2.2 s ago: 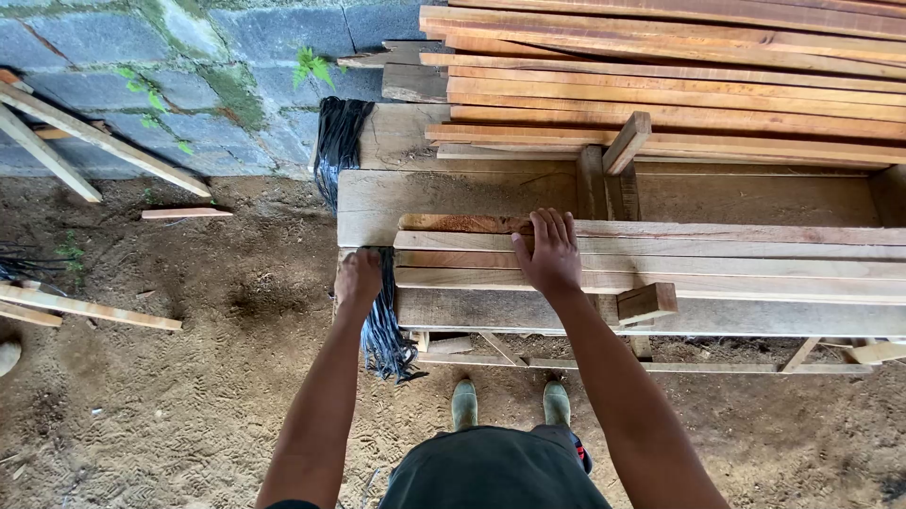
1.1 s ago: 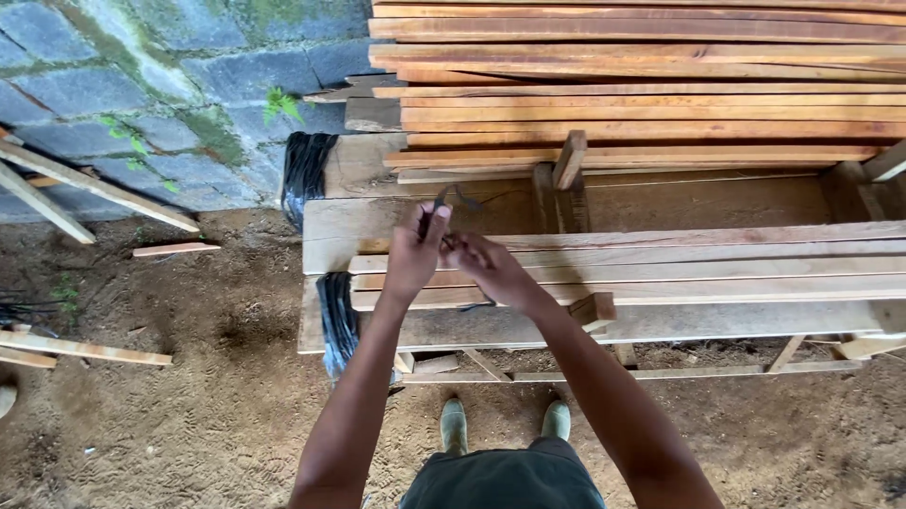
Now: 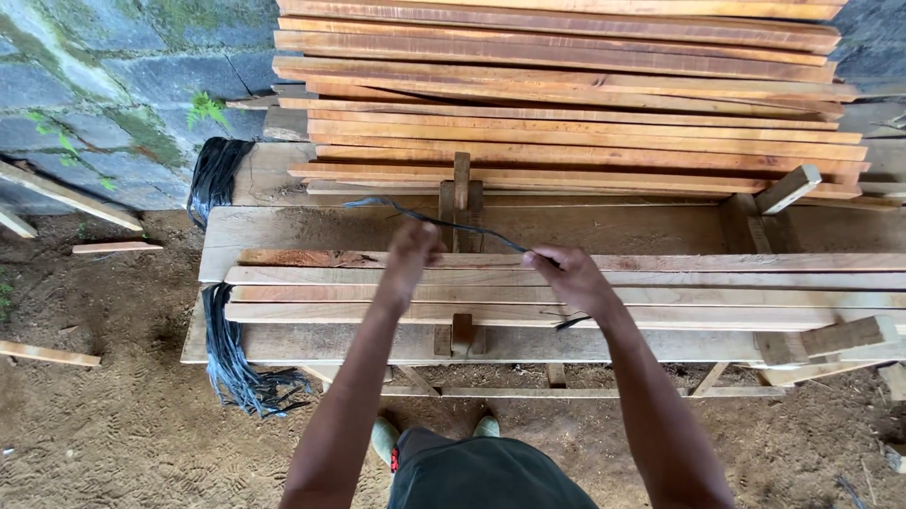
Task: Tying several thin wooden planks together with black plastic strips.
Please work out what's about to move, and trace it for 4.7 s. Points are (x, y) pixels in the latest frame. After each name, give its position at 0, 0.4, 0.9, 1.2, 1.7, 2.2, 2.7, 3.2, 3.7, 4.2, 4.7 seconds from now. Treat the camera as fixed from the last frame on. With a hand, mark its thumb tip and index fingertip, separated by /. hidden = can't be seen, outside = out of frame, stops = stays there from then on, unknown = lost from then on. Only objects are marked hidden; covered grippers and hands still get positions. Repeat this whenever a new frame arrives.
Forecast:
black plastic strip: (474, 229) (492, 246) (503, 258) (494, 249) (455, 229) (483, 232) (531, 228) (596, 228) (574, 216) (549, 203) (551, 204)
left hand: (430, 220)/(439, 231) (474, 240)/(485, 257) (471, 236)/(483, 245) (432, 228)/(445, 235) (382, 206)/(396, 211) (366, 200)/(381, 204) (426, 186)/(438, 193) (524, 187)/(534, 193) (553, 206)/(556, 209) (486, 178)/(495, 184) (453, 185)/(462, 196)
right hand: (529, 261)/(532, 282) (515, 271)/(523, 286) (533, 276)/(544, 294) (569, 268)/(575, 289) (602, 268)/(593, 270) (627, 270)/(620, 269) (674, 262)/(675, 250) (565, 218)/(558, 220) (567, 212)/(559, 215) (586, 218)/(585, 232) (636, 221)/(636, 233)

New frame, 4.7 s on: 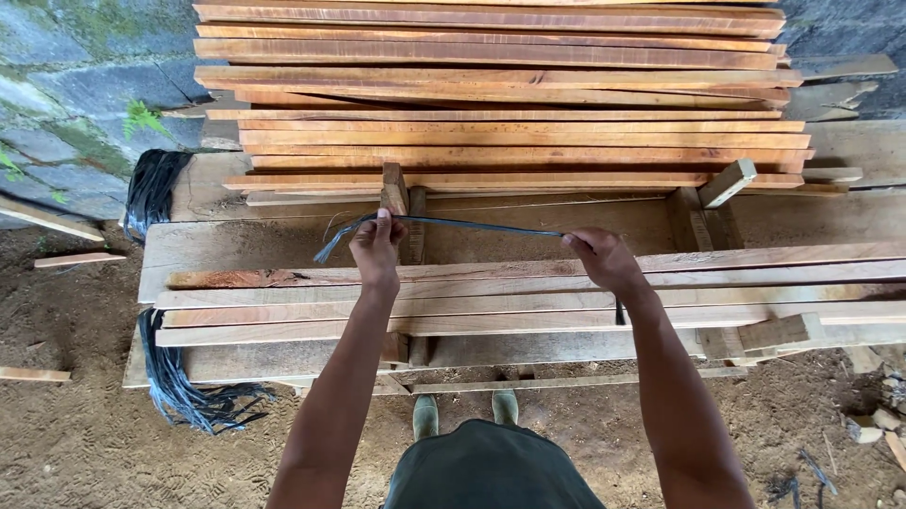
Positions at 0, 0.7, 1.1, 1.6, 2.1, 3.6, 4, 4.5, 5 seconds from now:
black plastic strip: (481, 226) (495, 238) (485, 236) (508, 241) (511, 223) (488, 258) (489, 269) (482, 268) (479, 258)
left hand: (379, 210)/(391, 222) (413, 215)/(424, 219) (446, 217)/(455, 220) (479, 268)/(465, 245) (490, 282)/(473, 251) (500, 343)/(492, 347) (501, 329)/(496, 329) (454, 344)/(450, 340) (481, 343)/(476, 337)
right hand: (567, 241)/(569, 253) (575, 250)/(574, 225) (494, 241)/(489, 242) (517, 249)/(521, 250) (531, 235)/(526, 232) (493, 262)/(494, 268) (482, 275)/(487, 279) (474, 276)/(482, 276) (465, 243)/(478, 250)

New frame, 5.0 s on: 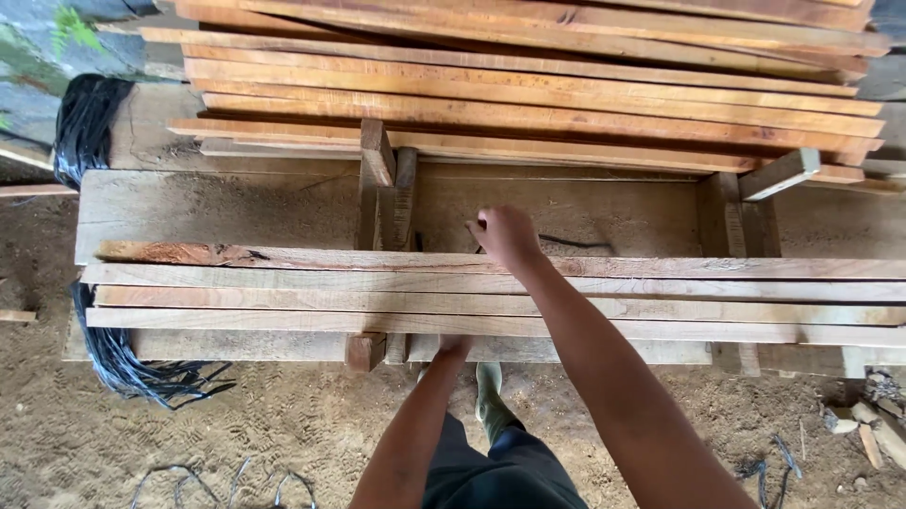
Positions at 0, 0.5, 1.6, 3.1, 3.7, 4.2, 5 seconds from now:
black plastic strip: (484, 240) (495, 266) (499, 348) (463, 276) (465, 274) (467, 271) (473, 274)
left hand: (478, 330)/(473, 322) (460, 347)/(469, 336) (457, 377)/(464, 361) (465, 248)/(460, 248) (476, 246)/(470, 244) (484, 246)/(477, 243) (490, 254)/(484, 243)
right hand: (470, 226)/(485, 234) (488, 265)/(494, 267) (504, 365)/(493, 351) (479, 247)/(478, 243) (485, 240)/(486, 237) (485, 241)/(484, 242) (493, 237)/(488, 245)

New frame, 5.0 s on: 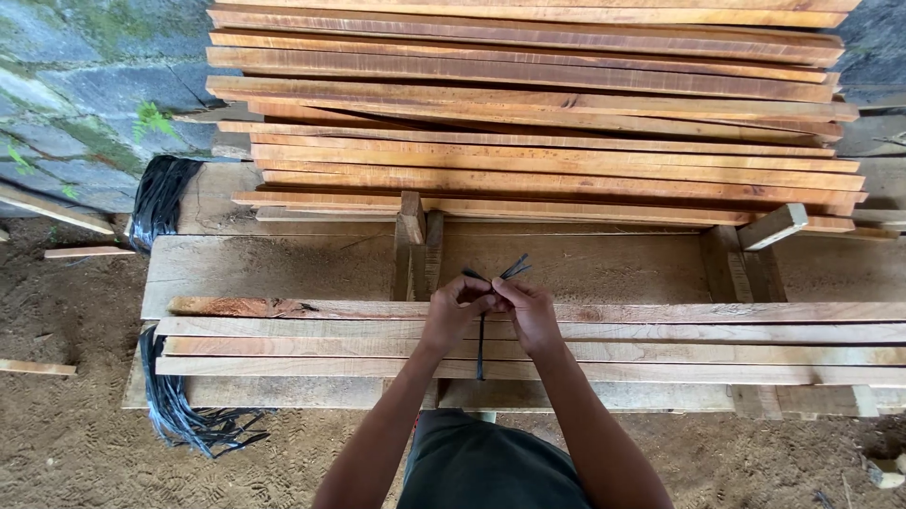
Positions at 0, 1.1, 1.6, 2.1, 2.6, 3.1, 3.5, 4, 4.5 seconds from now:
left hand: (495, 298)/(490, 288) (487, 296)/(486, 299) (488, 304)/(490, 316) (482, 304)/(484, 314) (478, 292)/(491, 305) (481, 282)/(486, 296) (482, 289)/(484, 288) (481, 288)/(482, 287) (475, 289)/(472, 302)
right hand: (497, 283)/(494, 290) (485, 300)/(490, 291) (499, 285)/(497, 284) (499, 309)/(490, 305) (493, 296)/(484, 291) (490, 301)/(485, 295) (493, 281)/(496, 288) (488, 281)/(490, 284) (482, 273)/(486, 283)

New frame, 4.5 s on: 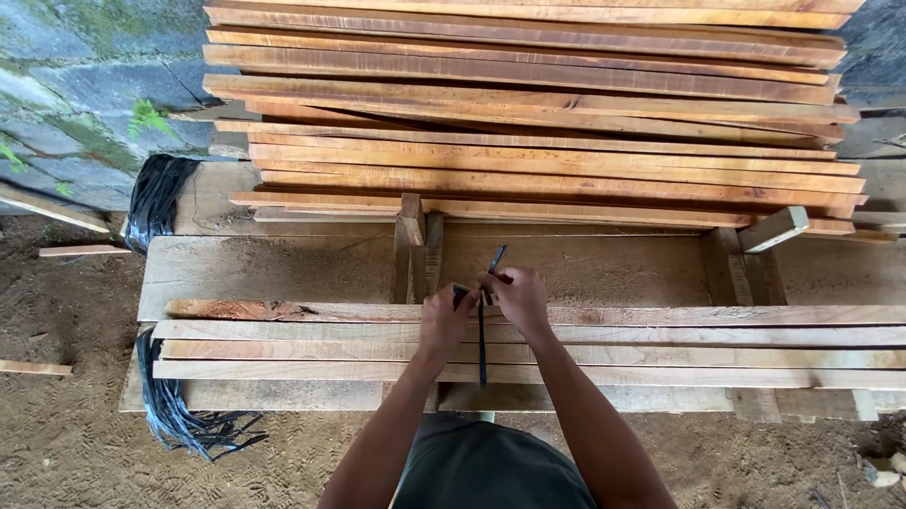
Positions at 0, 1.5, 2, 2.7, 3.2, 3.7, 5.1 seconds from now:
left hand: (476, 291)/(473, 305) (459, 296)/(461, 288) (481, 288)/(468, 295) (481, 289)/(478, 284) (475, 295)/(474, 292) (465, 305)/(452, 311) (442, 284)/(465, 295)
right hand: (483, 275)/(487, 285) (477, 298)/(471, 297) (485, 282)/(486, 285) (473, 290)/(475, 278) (478, 285)/(483, 287) (483, 283)/(489, 289) (484, 254)/(474, 272)

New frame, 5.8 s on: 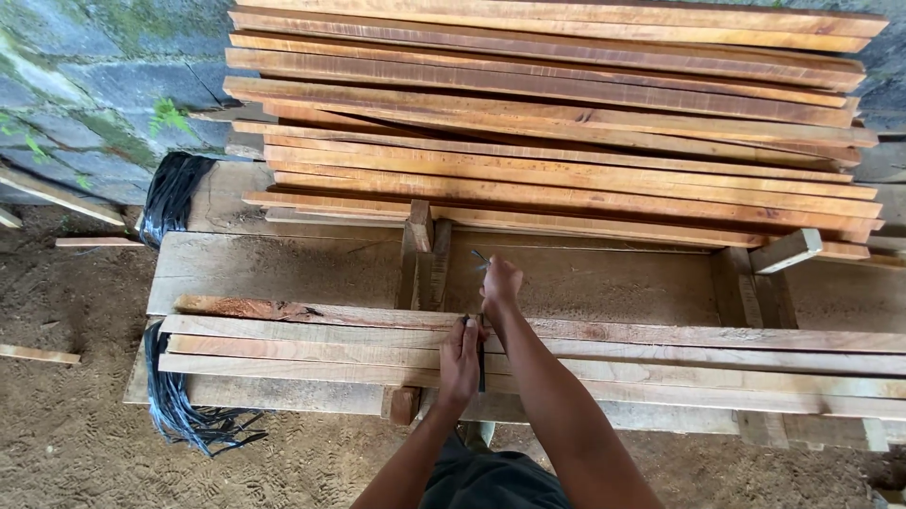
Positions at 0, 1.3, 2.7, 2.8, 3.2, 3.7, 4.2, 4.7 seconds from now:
left hand: (468, 316)/(485, 338) (474, 322)/(491, 345) (472, 325)/(491, 347) (471, 323)/(491, 344) (475, 321)/(477, 318) (483, 333)/(501, 346) (483, 332)/(497, 339) (471, 330)/(489, 343)
right hand: (494, 259)/(490, 268) (484, 250)/(484, 263) (474, 277)/(476, 294) (474, 286)/(480, 299) (479, 275)/(480, 289) (485, 266)/(484, 286) (476, 286)/(475, 290) (485, 269)/(484, 285)

